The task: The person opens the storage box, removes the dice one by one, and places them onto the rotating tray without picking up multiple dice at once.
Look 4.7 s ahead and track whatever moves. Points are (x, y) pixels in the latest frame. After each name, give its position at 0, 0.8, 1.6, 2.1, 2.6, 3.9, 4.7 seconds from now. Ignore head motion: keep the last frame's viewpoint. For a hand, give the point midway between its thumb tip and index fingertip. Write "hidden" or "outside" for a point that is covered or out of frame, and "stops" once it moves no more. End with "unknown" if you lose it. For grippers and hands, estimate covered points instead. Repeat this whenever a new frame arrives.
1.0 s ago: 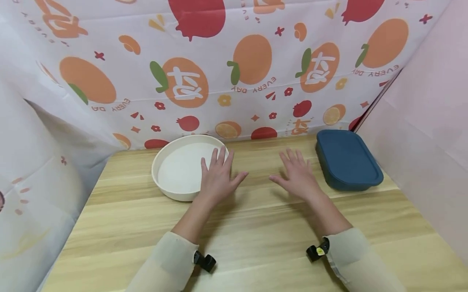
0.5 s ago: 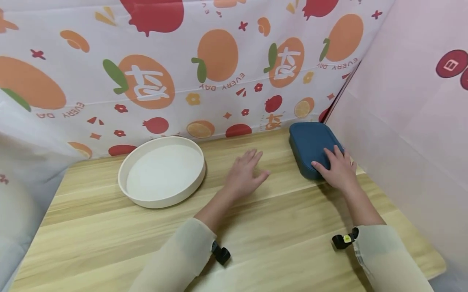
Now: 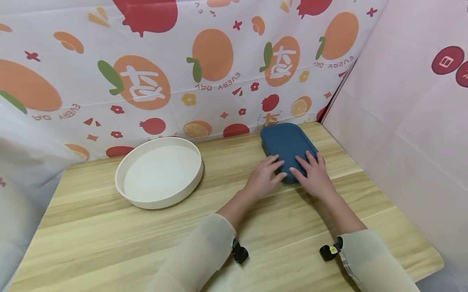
dark blue storage box: (287, 158) (251, 157) stops
dark blue box lid: (290, 148) (252, 149) (250, 148) (252, 140) (292, 129) (297, 148) (297, 150)
left hand: (273, 169) (230, 172) (227, 172) (228, 171) (234, 177) (231, 176) (130, 191)
right hand: (283, 163) (237, 165) (234, 178) (245, 158) (311, 137) (313, 165) (310, 168)

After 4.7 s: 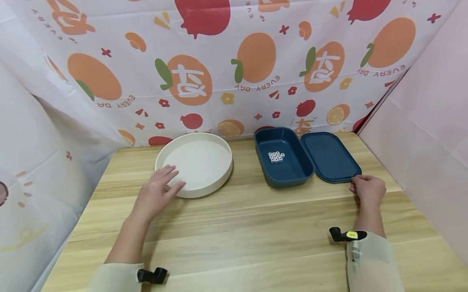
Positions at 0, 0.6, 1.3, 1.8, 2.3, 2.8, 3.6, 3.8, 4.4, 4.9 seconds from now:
small white die: (283, 155) (283, 155) (283, 155) (282, 156) (283, 156) (268, 140) (203, 165) (199, 173) (199, 177) (200, 178)
left hand: (169, 178) (163, 190) (162, 190) (162, 191) (161, 191) (159, 188) stops
right hand: (343, 178) (340, 169) (274, 152) (270, 156) (270, 155) (255, 141) (189, 167) (186, 177) (187, 181) (181, 169)

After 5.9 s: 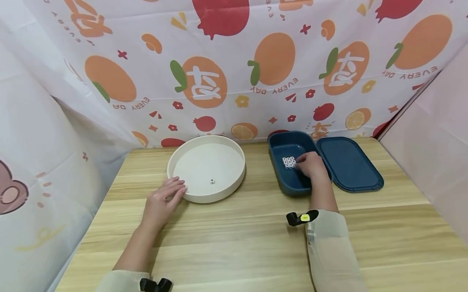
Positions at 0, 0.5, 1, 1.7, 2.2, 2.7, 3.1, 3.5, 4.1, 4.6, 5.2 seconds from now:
small white die: hidden (295, 166) (295, 169) (297, 162) (270, 152) (221, 170) (218, 175) (219, 179) stops
right hand: (284, 163) (283, 168) (283, 170) (283, 162) (255, 153) (208, 170) (205, 178) (207, 182) (206, 181) (228, 156) (280, 161)

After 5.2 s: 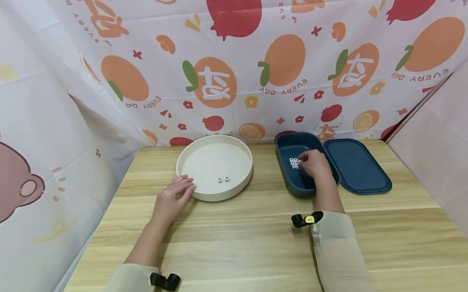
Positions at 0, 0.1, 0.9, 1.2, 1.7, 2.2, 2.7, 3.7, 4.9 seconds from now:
small white die: hidden hidden (298, 168) (298, 168) (298, 161) (285, 151) (230, 157) (214, 171) (216, 171)
right hand: (287, 161) (286, 165) (286, 169) (286, 171) (286, 166) (271, 153) (217, 159) (202, 175) (272, 151)

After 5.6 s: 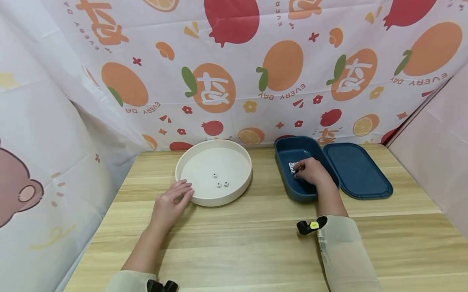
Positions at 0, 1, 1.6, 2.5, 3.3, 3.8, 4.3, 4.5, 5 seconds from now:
small white die: (294, 171) (294, 175) (293, 171) (259, 157) (222, 173) stops
right hand: (283, 173) (281, 177) (282, 173) (245, 160) (209, 177) (208, 180) (208, 178) (207, 177) (227, 157)

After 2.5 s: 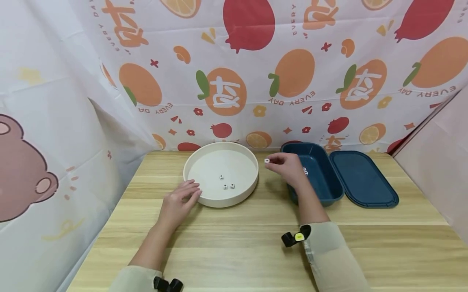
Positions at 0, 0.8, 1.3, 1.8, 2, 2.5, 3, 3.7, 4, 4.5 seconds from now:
small white die: (267, 161) (230, 174) stops
right hand: (253, 163) (216, 178) (216, 181) (215, 179) (215, 178) (236, 159) (298, 160) (294, 175) stops

